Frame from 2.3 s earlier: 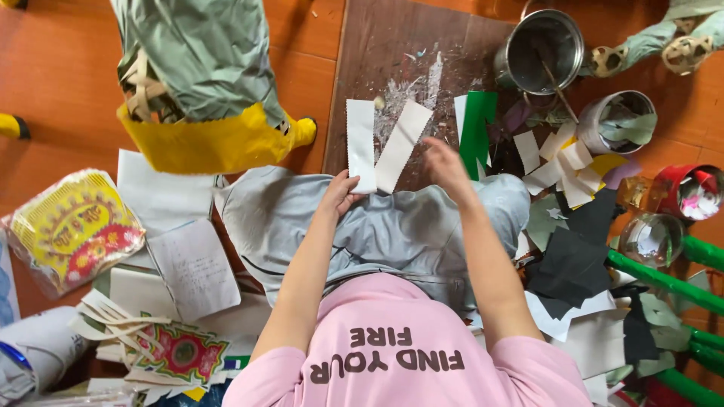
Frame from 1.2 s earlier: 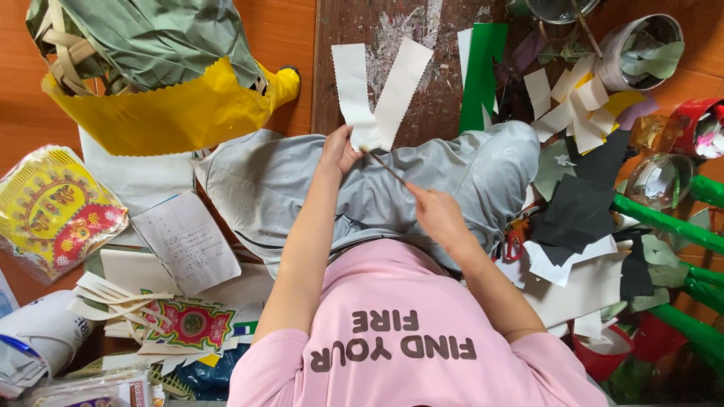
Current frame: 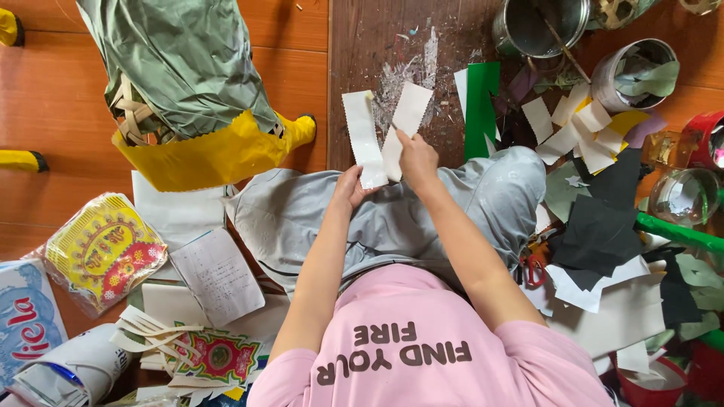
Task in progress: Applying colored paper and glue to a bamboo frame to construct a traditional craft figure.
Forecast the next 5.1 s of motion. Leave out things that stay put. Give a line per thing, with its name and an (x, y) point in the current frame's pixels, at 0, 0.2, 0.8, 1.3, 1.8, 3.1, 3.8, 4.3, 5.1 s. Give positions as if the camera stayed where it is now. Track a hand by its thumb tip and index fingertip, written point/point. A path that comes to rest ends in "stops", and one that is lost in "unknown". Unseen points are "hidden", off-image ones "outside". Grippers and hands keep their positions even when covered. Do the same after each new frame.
long yellow paper strip with white back: (364, 139) (364, 140) (358, 149) (350, 170) (338, 182) (205, 115) (221, 108) (219, 112) (213, 110)
thin glue brush with pale tip: (385, 118) (378, 115) (525, 45) (532, 58) stops
left hand: (361, 165)/(372, 162) (361, 166)/(372, 162) (355, 172)/(367, 170) (347, 162)/(361, 156) (329, 152)/(336, 147) (104, 109)/(138, 125) (154, 93)/(167, 109) (157, 97)/(171, 111) (135, 118)/(145, 92)
right hand: (406, 145)/(395, 132) (400, 145)/(388, 130) (520, 63)/(512, 62) (374, 188)/(363, 181) (356, 189)/(351, 185) (290, 101)/(298, 118) (286, 101)/(296, 114) (279, 104)/(290, 103) (290, 99)/(296, 54)

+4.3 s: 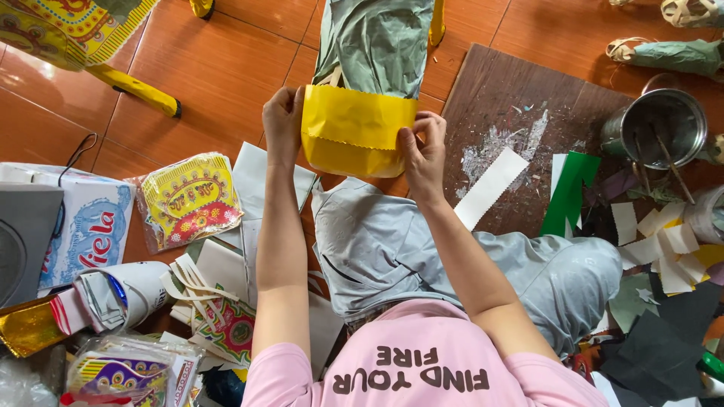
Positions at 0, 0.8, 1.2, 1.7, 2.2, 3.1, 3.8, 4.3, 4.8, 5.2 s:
long yellow paper strip with white back: (358, 118) (352, 114) (354, 114) (326, 106) stops
short yellow paper piece with white back: hidden hidden hidden hidden hidden (579, 227) (420, 197) (432, 194) stops
left hand: (302, 87)/(305, 102) (280, 97)/(294, 80) (289, 114)/(307, 100) (261, 149)/(267, 131) (401, 205)/(406, 203) (435, 223)/(439, 221) (412, 197)/(415, 185) (419, 193)/(424, 179) (420, 190)/(428, 177) (416, 188)/(427, 175)
right hand: (402, 128)/(408, 130) (409, 126)/(428, 92) (395, 136)/(405, 98) (477, 158)/(495, 131) (591, 267)/(608, 262) (582, 239)/(586, 230) (565, 216)/(575, 209) (561, 215)/(574, 212) (571, 219)/(582, 211) (587, 173)/(588, 164)

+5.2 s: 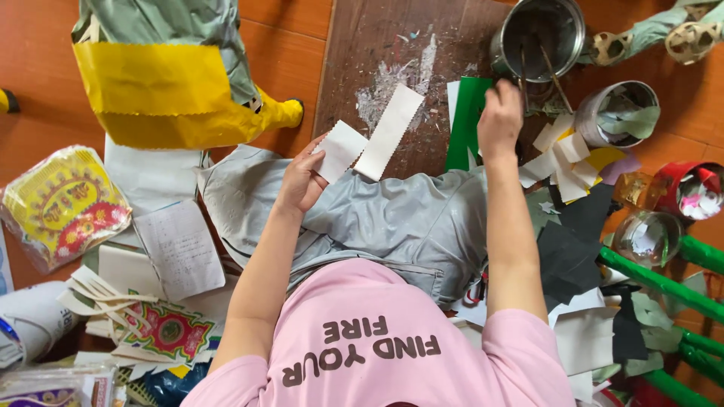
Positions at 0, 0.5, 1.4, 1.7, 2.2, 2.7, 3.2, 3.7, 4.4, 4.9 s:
thin glue brush with pale tip: (523, 77) (511, 72) (395, 143) (352, 168) (368, 177) (376, 142) (367, 147) (436, 120) (545, 79) (545, 79)
short yellow paper piece with white back: (338, 151) (339, 148) (334, 134) (334, 131) (325, 129) (338, 145) (339, 142) (331, 140) (350, 174) (280, 103)
left hand: (322, 151)/(332, 134) (328, 154)/(329, 125) (304, 135)/(325, 116) (277, 130)/(324, 114) (268, 126)/(315, 108) (299, 135)/(331, 117) (293, 132)/(330, 118) (283, 131)/(324, 113) (307, 154)/(353, 149) (268, 145)/(251, 129)
right hand: (491, 101)/(491, 92) (505, 106)/(512, 97) (427, 165)/(419, 153) (397, 189)/(387, 180) (410, 196)/(401, 188) (409, 176)/(404, 163) (405, 175)/(402, 162) (455, 155)/(450, 143) (374, 171)/(357, 158) (293, 93)/(282, 76)

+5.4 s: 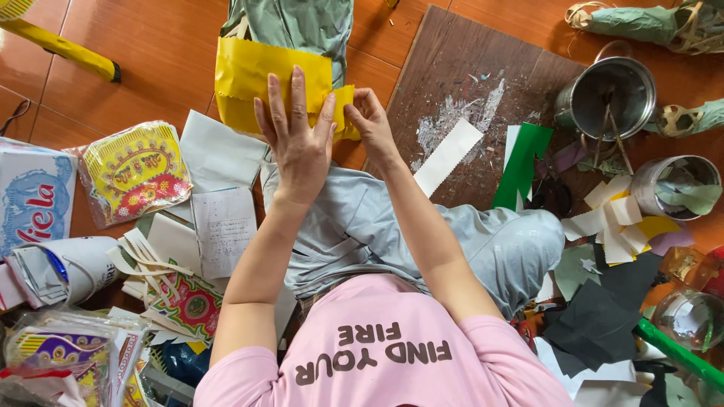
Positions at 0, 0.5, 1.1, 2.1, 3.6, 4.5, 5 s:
thin glue brush with pale tip: (603, 133) (603, 133) (603, 133) (603, 133) (603, 133) (607, 154) (564, 143)
left hand: (333, 124)/(331, 98) (330, 123)/(330, 90) (336, 134)/(335, 90) (324, 130)/(326, 81) (410, 184)/(415, 179) (391, 183)/(390, 175) (386, 183)/(386, 176)
right hand: (346, 104)/(347, 96) (353, 118)/(352, 98) (350, 120)/(355, 90) (335, 127)/(332, 101) (475, 173)/(475, 174) (607, 190)/(614, 169) (552, 175)/(545, 171)

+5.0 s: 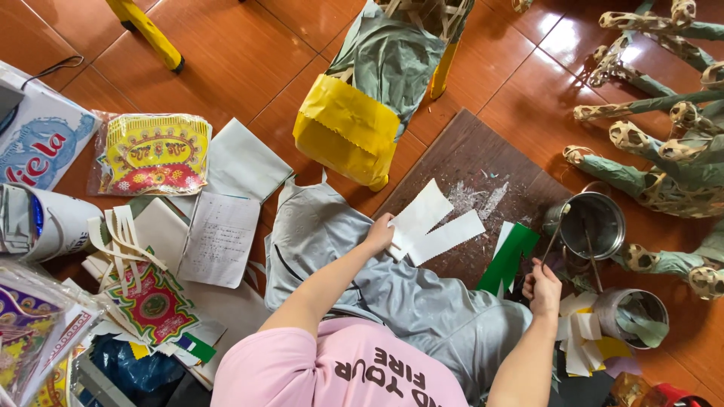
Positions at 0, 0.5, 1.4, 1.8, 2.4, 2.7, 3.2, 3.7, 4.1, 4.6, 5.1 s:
thin glue brush with pale tip: (553, 237) (584, 235) (431, 192) (426, 253) (449, 212) (442, 192) (443, 195) (575, 241) (583, 235) stops
long yellow paper strip with white back: (416, 216) (405, 207) (415, 210) (414, 207) (414, 207) (418, 214) (420, 220) (414, 227) (431, 225) (430, 220) (442, 224)
left hand: (393, 223)/(395, 217) (389, 221)/(388, 215) (403, 230)/(407, 229) (399, 228)/(408, 232) (402, 226)/(409, 231) (406, 230)/(413, 236) (407, 236)/(413, 239) (410, 234)/(419, 235) (423, 218)/(433, 219) (414, 203)/(421, 220) (429, 233)/(431, 224)
right hand: (538, 262)/(532, 258) (562, 255)/(553, 247) (441, 223)/(438, 215) (436, 293)/(431, 282) (452, 257)/(449, 238) (442, 226)/(437, 210) (439, 227)/(437, 215) (574, 250)/(570, 246) (453, 253)/(466, 229) (447, 236)/(448, 232) (431, 246)/(453, 210)

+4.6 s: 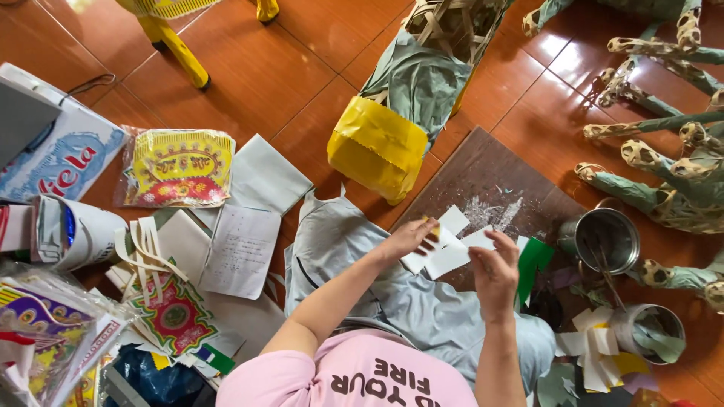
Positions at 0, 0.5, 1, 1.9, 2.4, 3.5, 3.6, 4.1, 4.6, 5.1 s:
long yellow paper strip with white back: (450, 237) (464, 242) (397, 197) (413, 106) (405, 101) (400, 105) (399, 107) (384, 115) stops
long white-backed paper strip with serrated edge: (443, 230) (443, 230) (443, 230) (443, 230) (443, 230) (443, 230) (443, 230) (443, 230) (432, 245) (424, 242)
left hand: (433, 221)/(440, 237) (452, 252)/(454, 242) (349, 176)/(350, 170) (359, 68)/(357, 89) (369, 80)/(366, 94) (346, 92)/(368, 87) (345, 92)/(368, 91) (293, 177)/(304, 191) (437, 242)/(435, 255) (416, 254)/(425, 248)
right hand: (469, 254)/(471, 249) (454, 264)/(475, 229) (470, 215)/(467, 207) (457, 138)/(446, 145) (439, 136)/(442, 132) (427, 145)/(442, 121) (426, 147)/(442, 123) (416, 247)/(429, 239) (423, 262)/(429, 254) (551, 270)/(572, 270)

